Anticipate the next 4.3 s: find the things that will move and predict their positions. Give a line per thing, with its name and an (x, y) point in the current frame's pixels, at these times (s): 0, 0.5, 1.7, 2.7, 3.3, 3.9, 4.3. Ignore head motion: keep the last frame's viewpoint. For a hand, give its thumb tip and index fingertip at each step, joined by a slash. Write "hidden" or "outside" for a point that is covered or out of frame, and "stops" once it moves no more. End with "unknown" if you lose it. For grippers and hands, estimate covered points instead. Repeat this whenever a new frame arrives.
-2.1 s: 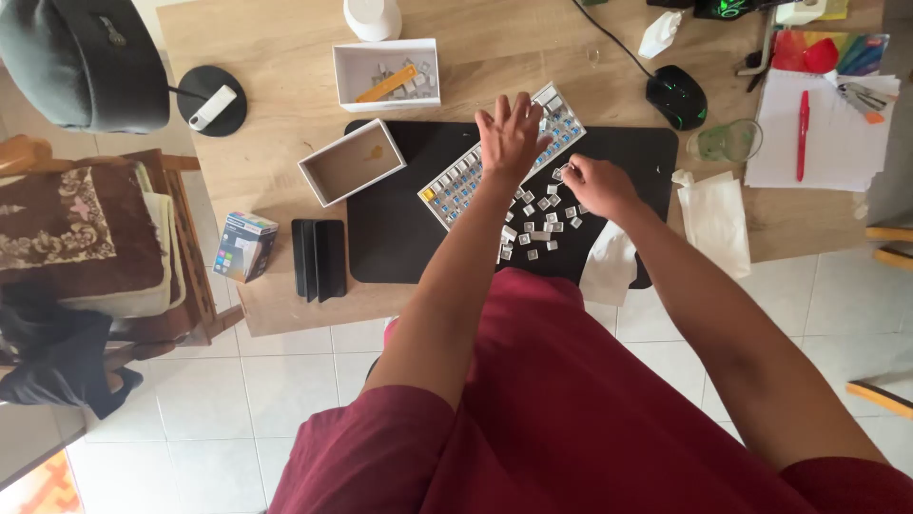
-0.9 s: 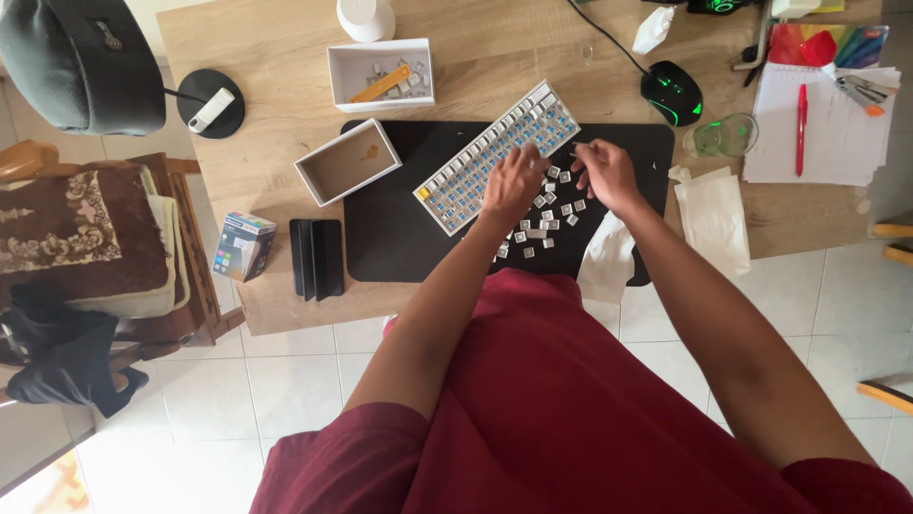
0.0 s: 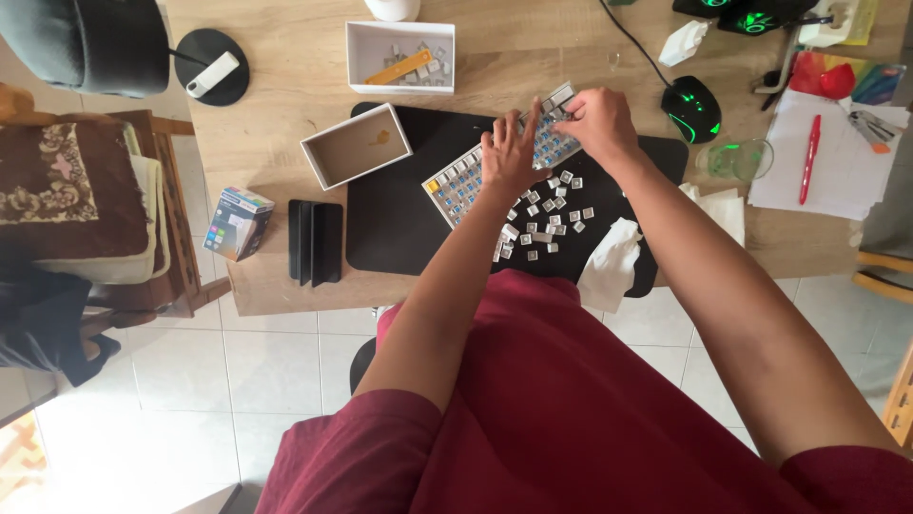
small metal keycap puller: (562, 116) (557, 109) (552, 125) (585, 149) (580, 113) (588, 109) (586, 100)
right hand: (551, 128)/(569, 110) (550, 114)/(565, 113) (547, 129)/(573, 129) (580, 148)/(606, 145) (575, 114)/(604, 108) (589, 118)/(603, 84) (586, 112)/(613, 85)

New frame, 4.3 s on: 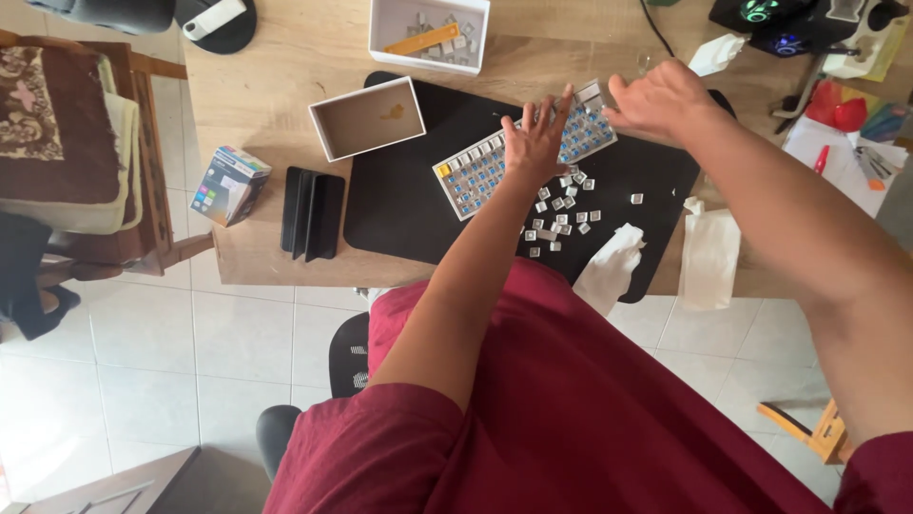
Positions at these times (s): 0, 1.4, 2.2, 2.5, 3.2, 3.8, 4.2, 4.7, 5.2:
small metal keycap puller: (606, 103) hidden (604, 107) hidden hidden (620, 92) (606, 179) (620, 186) (602, 223)
white keycap: (595, 103) hidden hidden hidden hidden (612, 91) (597, 176) (601, 186) hidden
left hand: (566, 178)/(569, 86) (567, 178)/(569, 86) (569, 178)/(569, 84) (568, 176)/(569, 84) (570, 175)/(570, 81) (569, 167)/(569, 80) (569, 175)/(571, 80) (467, 183)/(470, 165) (417, 200)/(433, 195)
right hand: (605, 114)/(634, 90) (603, 105)/(620, 97) (603, 121)/(623, 93) (604, 115)/(610, 85) (608, 106)/(619, 86) (628, 105)/(663, 87) (603, 187)/(630, 179) (615, 194)/(629, 203) (589, 222)/(601, 224)

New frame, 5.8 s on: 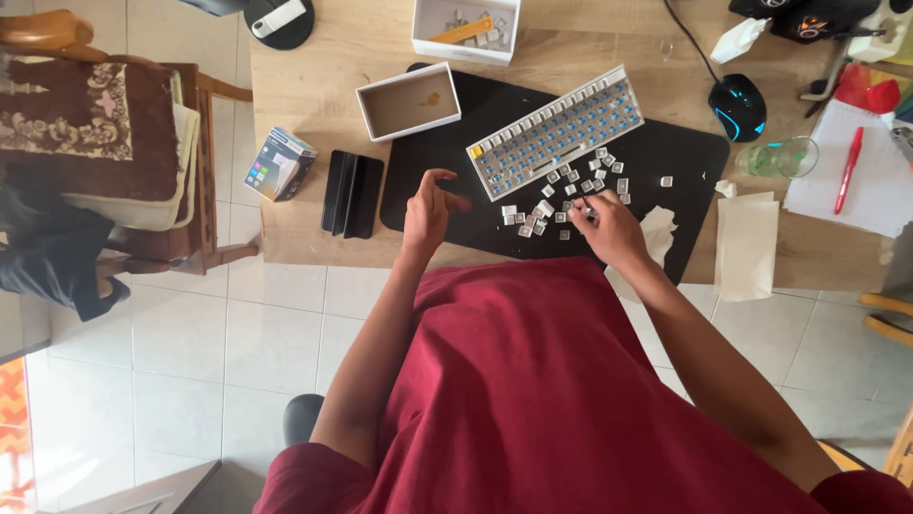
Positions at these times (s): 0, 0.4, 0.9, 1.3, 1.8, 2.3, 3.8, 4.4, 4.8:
small metal keycap puller: (586, 213) (561, 212) (565, 235) (569, 240) (573, 239) (574, 240) (492, 143) stops
left hand: (441, 191)/(452, 178) (475, 175)/(462, 165) (478, 159)/(466, 154) (470, 145)/(465, 149) (478, 185)/(462, 154) (495, 222)/(460, 144) (496, 206)/(467, 137) stops
right hand: (571, 211)/(581, 208) (548, 215)/(553, 200) (553, 239)/(557, 226) (556, 244)/(562, 232) (560, 242)/(567, 227) (561, 243)/(568, 219) (489, 153)/(495, 135) (486, 159)/(482, 139) (483, 156)/(479, 135)

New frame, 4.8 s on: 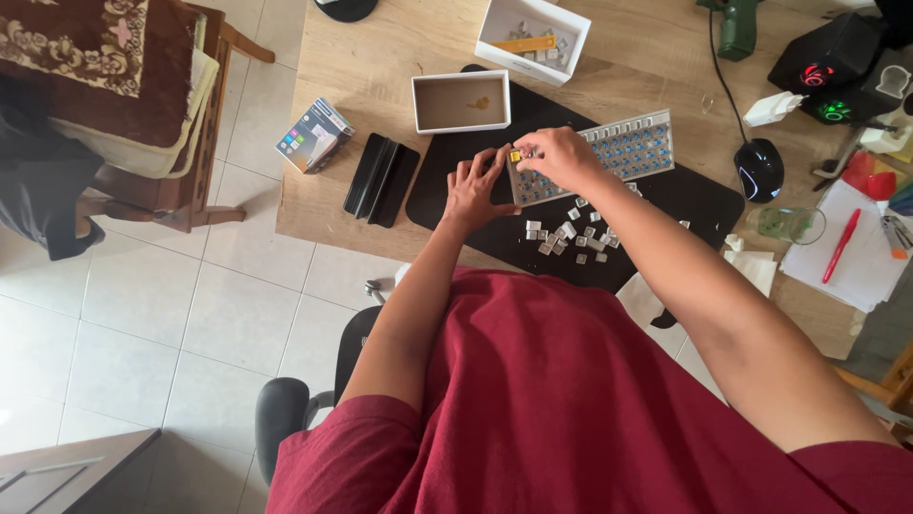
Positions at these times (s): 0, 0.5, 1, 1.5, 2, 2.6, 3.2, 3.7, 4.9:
small metal keycap puller: (529, 154) (529, 157) (524, 162) (520, 166) (521, 173) (515, 172) (521, 172) (515, 167) hidden
left hand: (517, 217)/(506, 145) (518, 216)/(507, 145) (517, 215)/(506, 145) (514, 217)/(505, 146) (511, 221)/(507, 151) (504, 176)/(505, 171) (497, 175)/(496, 146) (507, 205)/(497, 150) (514, 213)/(502, 151)
right hand: (517, 167)/(518, 146) (522, 171)/(519, 150) (516, 175)/(521, 154) (510, 176)/(517, 158) (511, 176)/(516, 167) (524, 174)/(520, 180) (516, 177)/(533, 181) (502, 168)/(529, 168) (502, 167)/(528, 186)

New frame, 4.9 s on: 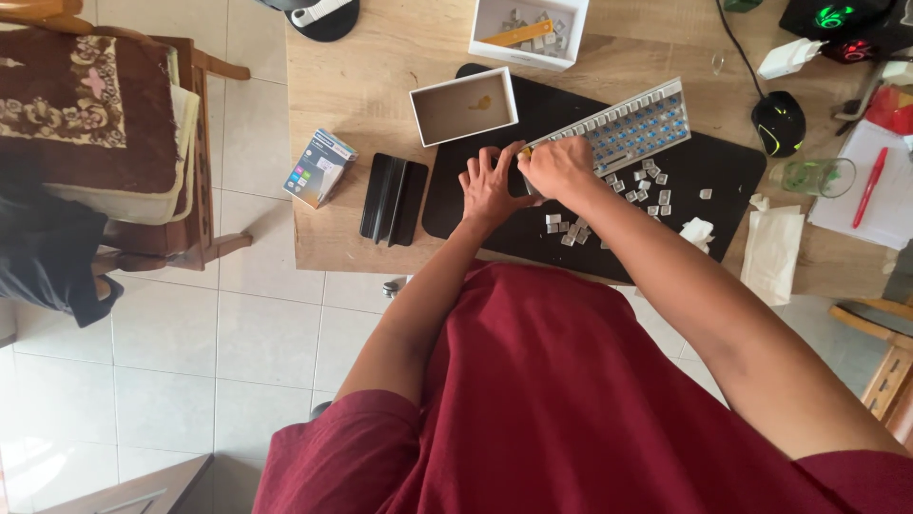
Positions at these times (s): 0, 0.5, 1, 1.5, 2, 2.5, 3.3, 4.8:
right hand: (520, 158)/(549, 173) (522, 155)/(542, 170) (523, 155)/(551, 149) (534, 160)/(552, 140) (536, 161)/(541, 130) (531, 166)/(534, 148) (535, 164)/(538, 151) (546, 149)/(545, 148)

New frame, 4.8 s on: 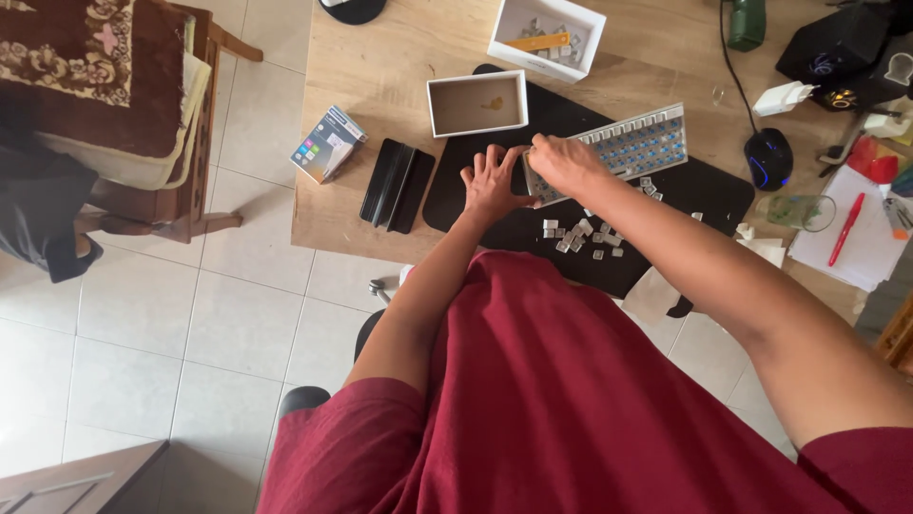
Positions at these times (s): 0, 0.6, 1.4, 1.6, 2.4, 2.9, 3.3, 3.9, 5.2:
white mechanical keyboard with blue switches: (605, 154) (605, 154) (605, 154) (605, 154) (605, 154) (605, 154) (598, 157) (618, 198) (641, 333)
small metal keycap puller: hidden (538, 161) (537, 164) (535, 166) (533, 167) (532, 168) (535, 171) (603, 210) (647, 266)
left hand: (536, 207)/(526, 149) (536, 206)/(525, 147) (536, 207)/(524, 147) (537, 207)/(524, 147) (536, 208)/(523, 148) (534, 207)/(520, 146) (535, 218)/(520, 150) (593, 289)/(563, 181) (481, 272)/(574, 191)
right hand: (551, 158)/(549, 157) (539, 171)/(541, 153) (549, 165)/(552, 149) (535, 171)/(547, 150) (533, 173)/(535, 156) (527, 168)/(533, 154) (532, 172)/(537, 158) (584, 223)/(605, 190) (614, 270)/(652, 247)

